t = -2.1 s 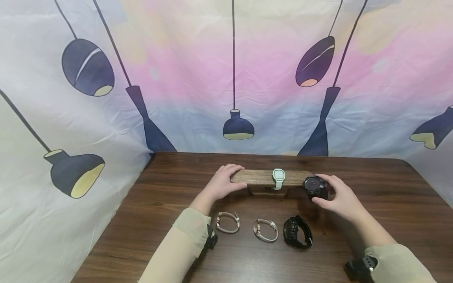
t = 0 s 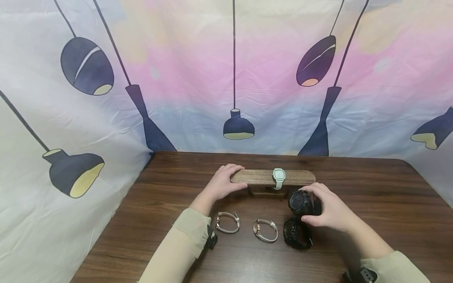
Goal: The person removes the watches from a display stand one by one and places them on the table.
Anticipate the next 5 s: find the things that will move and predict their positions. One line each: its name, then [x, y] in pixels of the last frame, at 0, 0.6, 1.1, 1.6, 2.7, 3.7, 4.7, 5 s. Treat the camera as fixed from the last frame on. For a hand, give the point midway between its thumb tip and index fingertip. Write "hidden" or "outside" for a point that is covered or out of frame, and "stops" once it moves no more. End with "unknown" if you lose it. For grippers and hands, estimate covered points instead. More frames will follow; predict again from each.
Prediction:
black sports watch: [302, 203] [300, 213] [298, 223] [296, 228] [296, 245] [295, 260] [292, 263] [291, 264]
right hand: [295, 206] [294, 217] [292, 227] [291, 234] [288, 252] [287, 267] stops

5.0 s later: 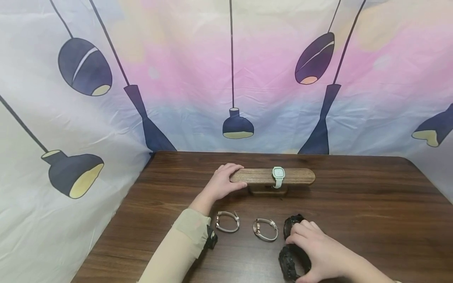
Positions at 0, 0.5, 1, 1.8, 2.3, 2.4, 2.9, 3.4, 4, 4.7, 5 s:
right hand: [284, 266] [283, 266] [283, 266] [282, 263] [284, 252] [285, 250] [286, 237] [286, 226] [288, 213] [289, 202] [288, 199]

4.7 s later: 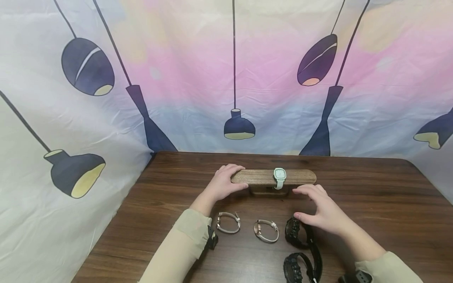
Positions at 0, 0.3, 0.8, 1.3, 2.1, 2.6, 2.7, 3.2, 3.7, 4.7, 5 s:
right hand: [290, 204] [290, 200] [289, 193] [291, 185] [285, 177] [281, 175] [279, 175] [276, 176] stops

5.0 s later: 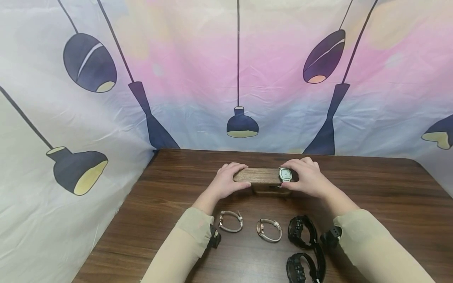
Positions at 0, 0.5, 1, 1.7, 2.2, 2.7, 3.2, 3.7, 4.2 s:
pale mint square-faced watch: [285, 175] [290, 175] [289, 175] [295, 175] [300, 175] [305, 176] stops
right hand: [277, 177] [280, 177] [279, 177] [284, 177] [290, 177] [295, 177] stops

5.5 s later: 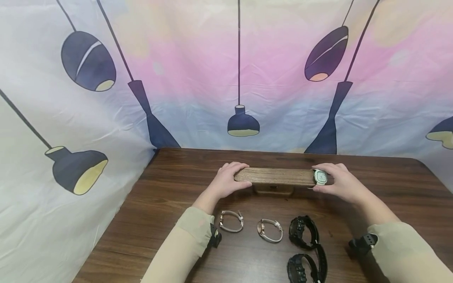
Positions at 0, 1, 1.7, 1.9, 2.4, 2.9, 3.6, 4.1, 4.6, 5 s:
pale mint square-faced watch: [321, 177] [330, 181] [330, 184] [331, 185] [319, 185] [308, 186] [293, 192] [284, 198] [277, 206] [272, 215]
right hand: [308, 178] [317, 181] [319, 183] [321, 185] [311, 187] [300, 189] [287, 195] [277, 202] [270, 211] [264, 221]

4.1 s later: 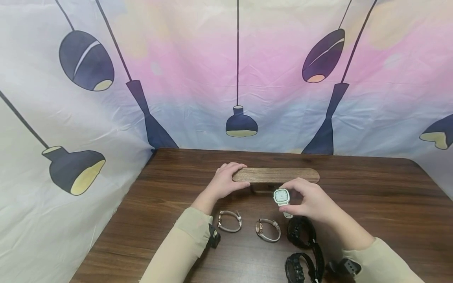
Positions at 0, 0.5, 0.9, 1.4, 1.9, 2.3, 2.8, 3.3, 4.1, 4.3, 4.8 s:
pale mint square-faced watch: [282, 197] [275, 206] [270, 215] [265, 228] [259, 242] [257, 244] [257, 244] [254, 252] [253, 261] stops
right hand: [275, 201] [268, 211] [263, 221] [258, 234] [252, 247] [250, 249] [249, 249] [246, 257] [246, 266] stops

